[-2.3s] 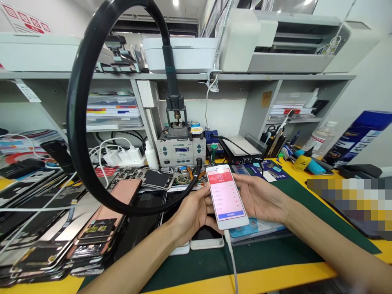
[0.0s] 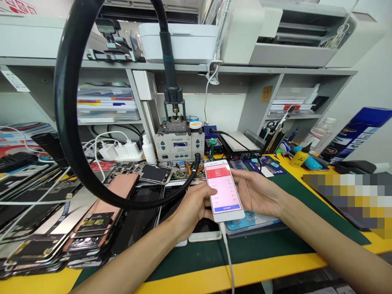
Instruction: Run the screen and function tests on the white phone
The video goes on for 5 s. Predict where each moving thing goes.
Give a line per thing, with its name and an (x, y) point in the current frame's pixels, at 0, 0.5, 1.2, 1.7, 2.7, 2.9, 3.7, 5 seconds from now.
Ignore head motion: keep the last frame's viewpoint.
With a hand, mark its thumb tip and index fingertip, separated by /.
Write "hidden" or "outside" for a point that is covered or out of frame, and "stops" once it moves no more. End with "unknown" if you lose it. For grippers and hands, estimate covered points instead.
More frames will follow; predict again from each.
white smartphone: (223, 189) (224, 189) (225, 188) (225, 187) (227, 186) (227, 185) stops
left hand: (218, 191)/(224, 183) (211, 184)/(225, 185) (241, 219)/(210, 167) (238, 219)/(208, 170) (238, 220)/(205, 168) (239, 219)/(206, 168) (222, 220)/(207, 168) (222, 218)/(207, 170)
right hand: (227, 170)/(215, 177) (228, 170)/(214, 176) (229, 168)/(218, 175) (230, 167)/(217, 174) (234, 166)/(216, 171) (233, 165)/(216, 169) (233, 164)/(219, 168) (233, 166)/(220, 170)

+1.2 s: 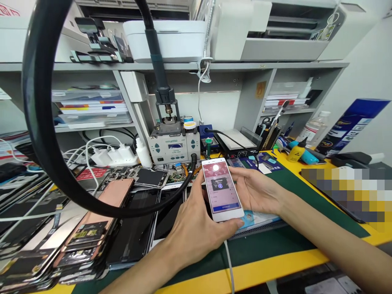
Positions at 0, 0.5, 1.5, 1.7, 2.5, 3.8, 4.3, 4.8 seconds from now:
left hand: (239, 221)/(205, 168) (236, 221)/(204, 171) (236, 222)/(200, 170) (237, 221)/(201, 169) (219, 223)/(203, 169) stops

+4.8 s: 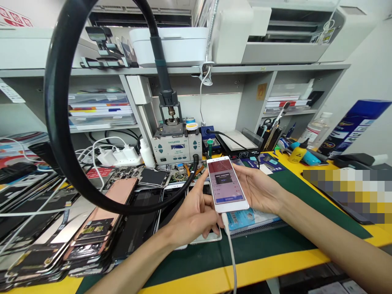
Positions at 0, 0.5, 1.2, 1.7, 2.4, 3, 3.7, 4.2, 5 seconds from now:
white charging cable: (232, 251) (232, 251) (231, 251) (231, 250) (230, 251) (231, 252) (221, 257) stops
left hand: (220, 218)/(207, 170) (218, 217)/(208, 170) (220, 217)/(207, 170) (219, 218)/(206, 169) (223, 219)/(205, 169) (231, 216)/(207, 171) (216, 184)/(211, 181) (213, 191)/(221, 182) (206, 187)/(224, 186)
right hand: (230, 166)/(218, 170) (230, 166)/(218, 170) (231, 165)/(216, 168) (231, 165)/(216, 168) (231, 165)/(216, 168) (231, 166)/(212, 173) (227, 169)/(208, 172) (227, 169)/(209, 175) (227, 170)/(213, 173)

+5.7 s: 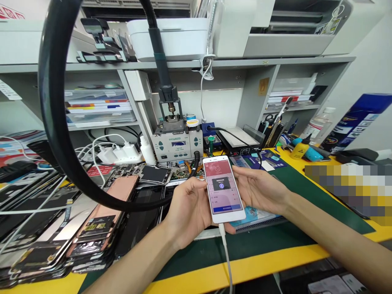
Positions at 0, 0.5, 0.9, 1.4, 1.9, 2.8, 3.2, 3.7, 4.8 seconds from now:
left hand: (208, 181)/(230, 180) (207, 179)/(231, 180) (207, 178)/(231, 179) (207, 173)/(232, 176) (210, 174)/(233, 178) stops

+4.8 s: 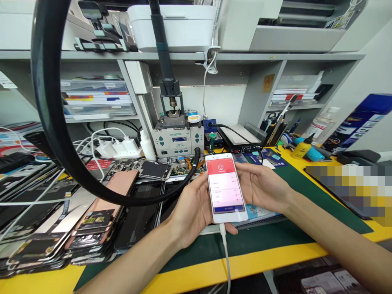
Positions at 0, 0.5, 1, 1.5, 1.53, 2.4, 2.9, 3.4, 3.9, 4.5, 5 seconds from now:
white smartphone: (225, 187) (217, 180) (203, 168) (202, 168) (204, 168) (209, 174) (209, 175) stops
white charging cable: (227, 256) (223, 253) (217, 248) (211, 238) (211, 236) (211, 236) (210, 237) stops
left hand: (214, 172)/(236, 176) (206, 166)/(226, 166) (189, 154)/(215, 156) (187, 155)/(213, 155) (188, 155)/(214, 155) (197, 160)/(216, 157) (195, 159)/(216, 157) (196, 160)/(217, 160) (197, 161)/(218, 159) stops
right hand: (233, 163)/(215, 166) (234, 162)/(219, 157) (214, 156)/(206, 145) (230, 191)/(222, 189) (231, 196)/(223, 193) (236, 205)/(230, 203) (238, 206)/(232, 207) stops

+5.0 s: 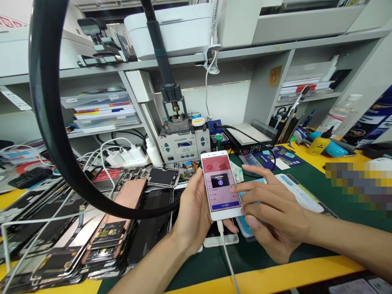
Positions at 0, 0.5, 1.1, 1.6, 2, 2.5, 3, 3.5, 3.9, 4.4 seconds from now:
right hand: (254, 216)/(246, 221) (252, 215)/(244, 219) (252, 217)/(245, 221) (252, 217)/(246, 222) (252, 216)/(246, 222) (252, 216)/(245, 221) (253, 217)/(246, 223) (254, 220)/(247, 225) (255, 220)/(246, 225) (259, 208)/(252, 215)

